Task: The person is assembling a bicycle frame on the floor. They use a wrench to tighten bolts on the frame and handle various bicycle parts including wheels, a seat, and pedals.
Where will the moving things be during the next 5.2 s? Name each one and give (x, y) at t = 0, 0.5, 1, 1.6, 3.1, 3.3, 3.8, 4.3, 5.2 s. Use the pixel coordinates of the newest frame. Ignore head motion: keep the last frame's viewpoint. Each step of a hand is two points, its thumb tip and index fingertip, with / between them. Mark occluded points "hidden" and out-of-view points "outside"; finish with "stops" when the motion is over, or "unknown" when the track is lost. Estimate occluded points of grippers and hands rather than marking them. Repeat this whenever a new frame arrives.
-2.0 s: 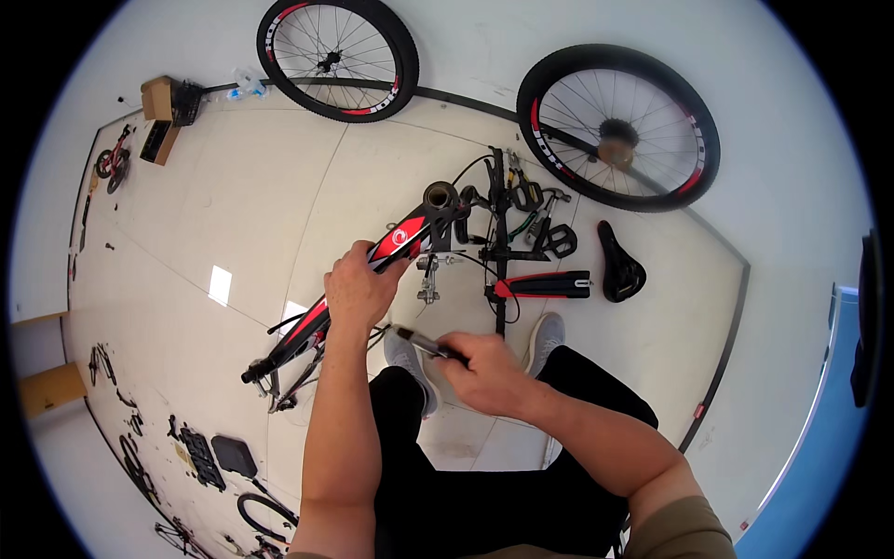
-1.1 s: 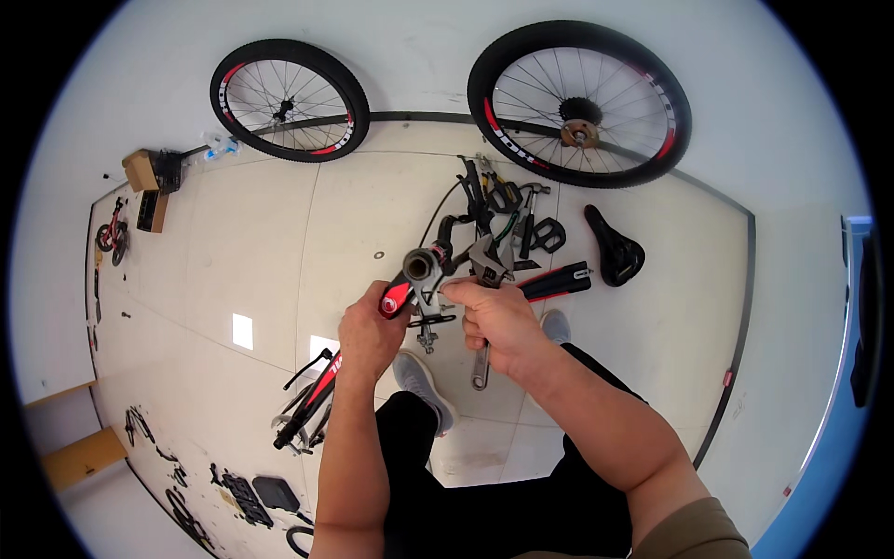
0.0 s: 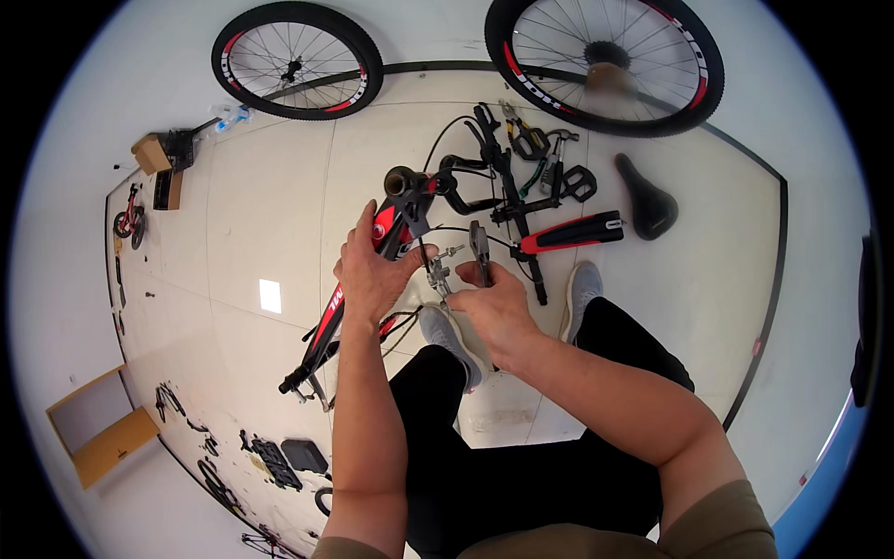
black and red bicycle frame: (344, 291) (351, 294) (351, 296) (351, 299) (356, 300) (358, 293) (358, 278) (359, 278) (350, 281)
adjustable wrench: (482, 273) (476, 276) (491, 298) (504, 278) (480, 258) (491, 263) (493, 255) (482, 252) (489, 240)
flat grey metal bracket: (415, 210) (415, 210) (415, 210) (415, 210) (451, 237) (467, 239) (462, 234) (455, 230) (453, 229)
silver cabled derailleur: (440, 273) (446, 282) (467, 304) (456, 273) hidden hidden hidden hidden hidden
left hand: (438, 253)/(372, 207) (448, 263)/(387, 213) (435, 274)/(406, 221) (454, 275)/(410, 218) (386, 290)/(381, 267) (389, 285)/(382, 259) (400, 272)/(383, 238) (410, 254)/(390, 233) (408, 260)/(385, 223)
right hand: (454, 298)/(460, 278) (437, 294)/(455, 287) (448, 305)/(463, 300) (471, 277)/(481, 277) (450, 255)/(450, 255) (463, 258)/(464, 257) (465, 248)/(468, 249) (454, 249)/(456, 246) (455, 238)/(459, 248)

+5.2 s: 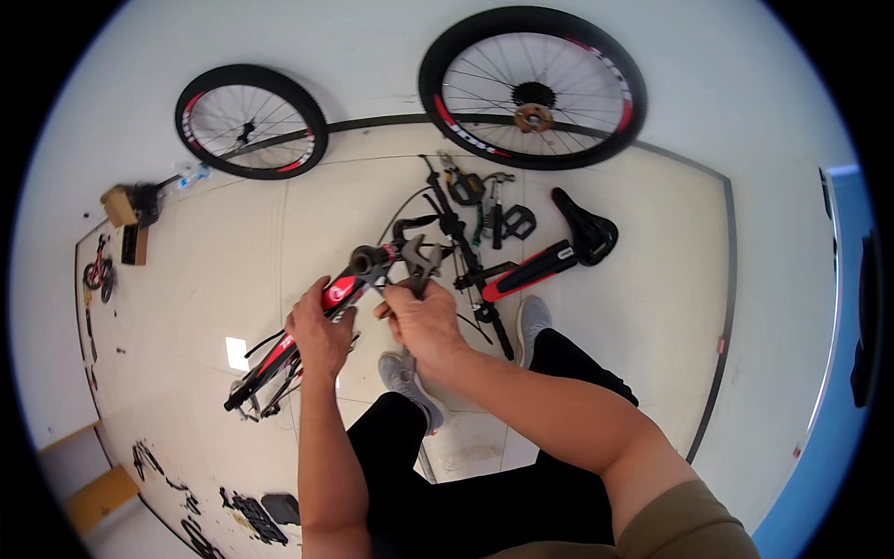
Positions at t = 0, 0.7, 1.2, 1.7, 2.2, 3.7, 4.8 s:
adjustable wrench: (418, 286) (421, 324) (424, 320) (424, 313) (430, 302) (438, 295) (443, 259)
flat grey metal bracket: (377, 279) (396, 274) (395, 276) (396, 276) (397, 275) (401, 271) (400, 254)
left hand: (351, 313)/(327, 279) (384, 279)/(358, 243) (373, 279)/(360, 247) (375, 282)/(359, 249) (380, 283)/(360, 256) (397, 285)/(363, 254) (398, 275)/(367, 257)
right hand: (387, 288)/(391, 297) (396, 296)/(405, 294) (399, 297)/(407, 290) (400, 298)/(405, 292) (405, 289)/(412, 284) (415, 273)/(416, 276) (416, 233)/(422, 246)

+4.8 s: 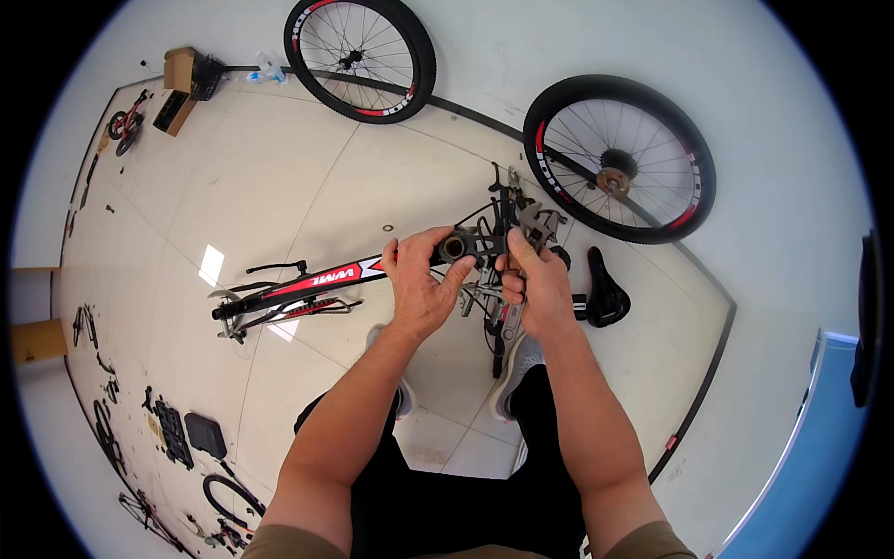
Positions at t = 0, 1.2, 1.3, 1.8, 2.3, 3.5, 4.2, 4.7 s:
adjustable wrench: (522, 268) (535, 237) stops
flat grey metal bracket: (482, 246) (499, 240) stops
left hand: (473, 263)/(449, 233) (487, 257)/(466, 224) stops
right hand: (512, 236)/(508, 249) (518, 235)/(518, 230) (517, 236)/(518, 233) (519, 240)/(519, 238) (522, 237)/(521, 235) (518, 231)/(516, 222) (519, 234)/(517, 213) (519, 238)/(521, 211)

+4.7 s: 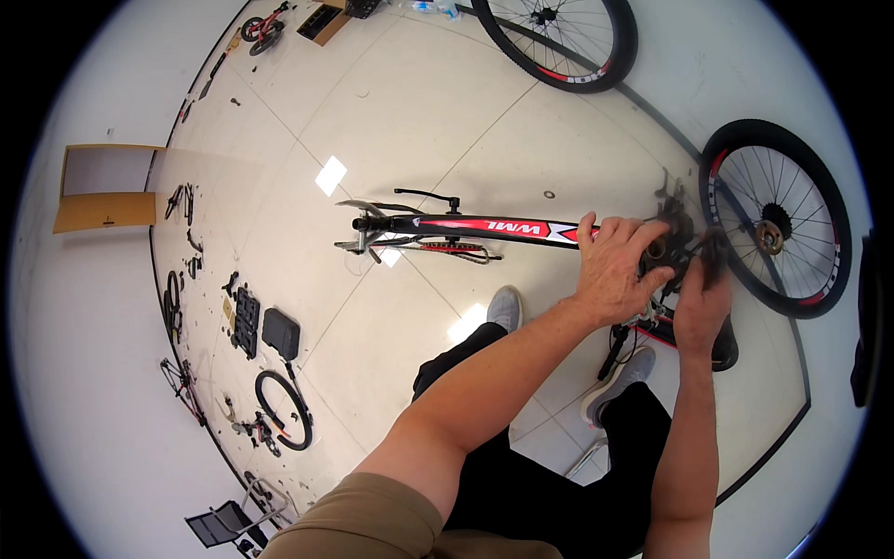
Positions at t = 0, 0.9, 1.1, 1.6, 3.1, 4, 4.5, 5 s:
black and red bicycle frame: (511, 228) (510, 228) (510, 229) (518, 228) (521, 229) (511, 229) (484, 236) (472, 250)
adjustable wrench: (711, 263) (710, 260) (710, 259) (710, 268) (685, 301) (696, 297) (695, 319) (620, 395)
left hand: (665, 272)/(661, 228) (670, 270)/(660, 230) (669, 270)/(661, 230) (665, 268)/(662, 234) (654, 268)/(640, 225) (660, 277)/(653, 224) (579, 254)/(563, 213) (418, 289)/(410, 267)
right hand: (697, 261)/(703, 235) (697, 258)/(695, 244) (697, 257)/(695, 243) (694, 258)/(701, 238) (695, 270)/(675, 279) (707, 260)/(690, 272) (713, 290)/(696, 291) (622, 380)/(619, 372)

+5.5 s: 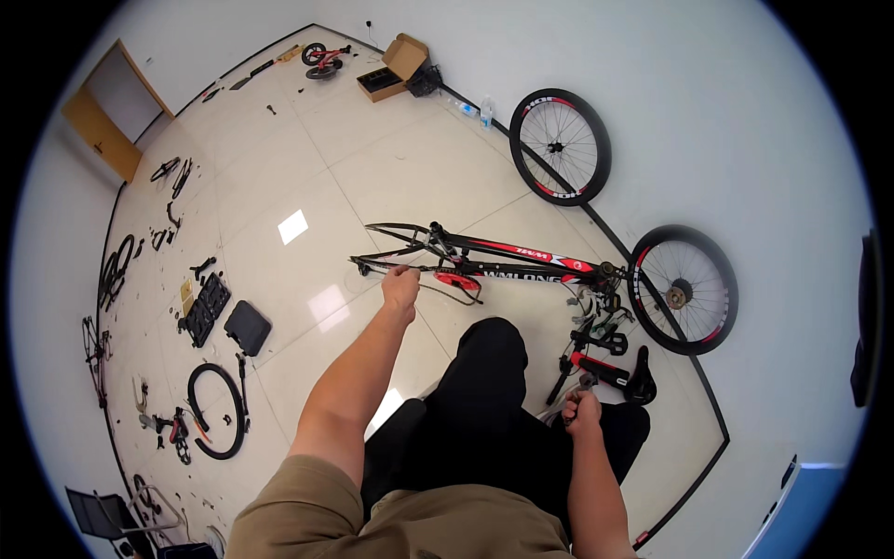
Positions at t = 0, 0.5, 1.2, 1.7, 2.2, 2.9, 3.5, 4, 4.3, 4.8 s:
adjustable wrench: (573, 398) (566, 413) (554, 400) (550, 369) (613, 337) (592, 330) (595, 328) (601, 334) (597, 324) (592, 325)
silver cabled derailleur: (591, 304) (591, 304) (591, 304) (591, 304) (591, 304) (596, 310) (604, 306) (608, 312) (605, 304) (595, 305)
left hand: (419, 273)/(410, 263) (437, 248)/(418, 234) (437, 235)/(422, 224) (445, 228)/(423, 195) (559, 251)/(539, 236) (547, 256)/(532, 258) stops
right hand: (578, 393)/(576, 392) (570, 410)/(568, 406) (549, 412)/(545, 408) (551, 375)/(540, 380) (597, 328)/(597, 326) (578, 322)/(578, 325) (584, 317)/(586, 324) (586, 322)/(587, 325) (584, 319)/(587, 317) (582, 321)/(584, 317)

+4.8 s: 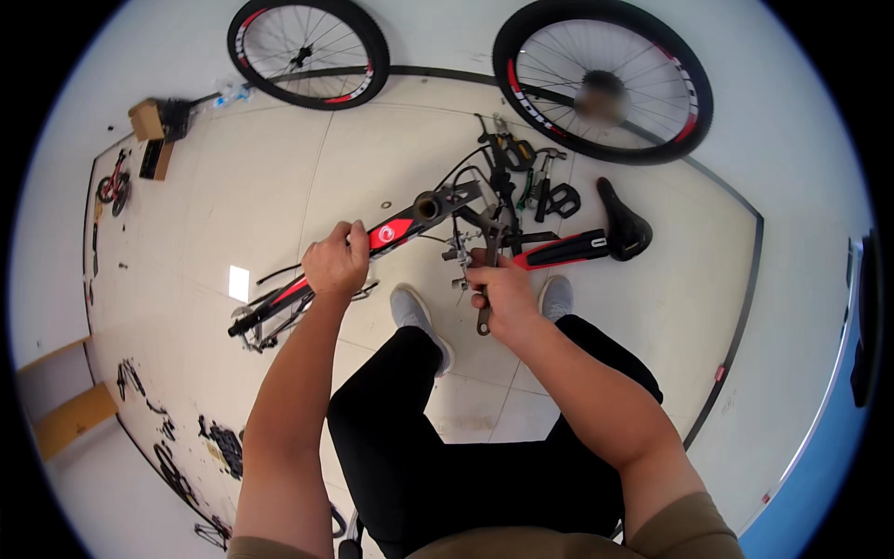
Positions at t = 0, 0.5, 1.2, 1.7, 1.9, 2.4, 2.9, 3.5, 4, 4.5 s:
adjustable wrench: (490, 263) (509, 266) (492, 264) (489, 258) (490, 258) (488, 259) (485, 258) (484, 257) (495, 259) (506, 252)
silver cabled derailleur: (462, 256) (459, 251) (454, 253) (455, 251) (456, 250) (456, 249) (454, 248) (457, 246) (473, 249) (480, 245)
right hand: (471, 273)/(473, 256) (491, 266)/(497, 252) (474, 263)/(478, 253) (474, 250)/(477, 246) (474, 249)/(478, 245) (472, 256)/(475, 245) (467, 259)/(470, 244) (464, 259)/(467, 245) (471, 260)/(476, 245) (477, 254)/(487, 242)

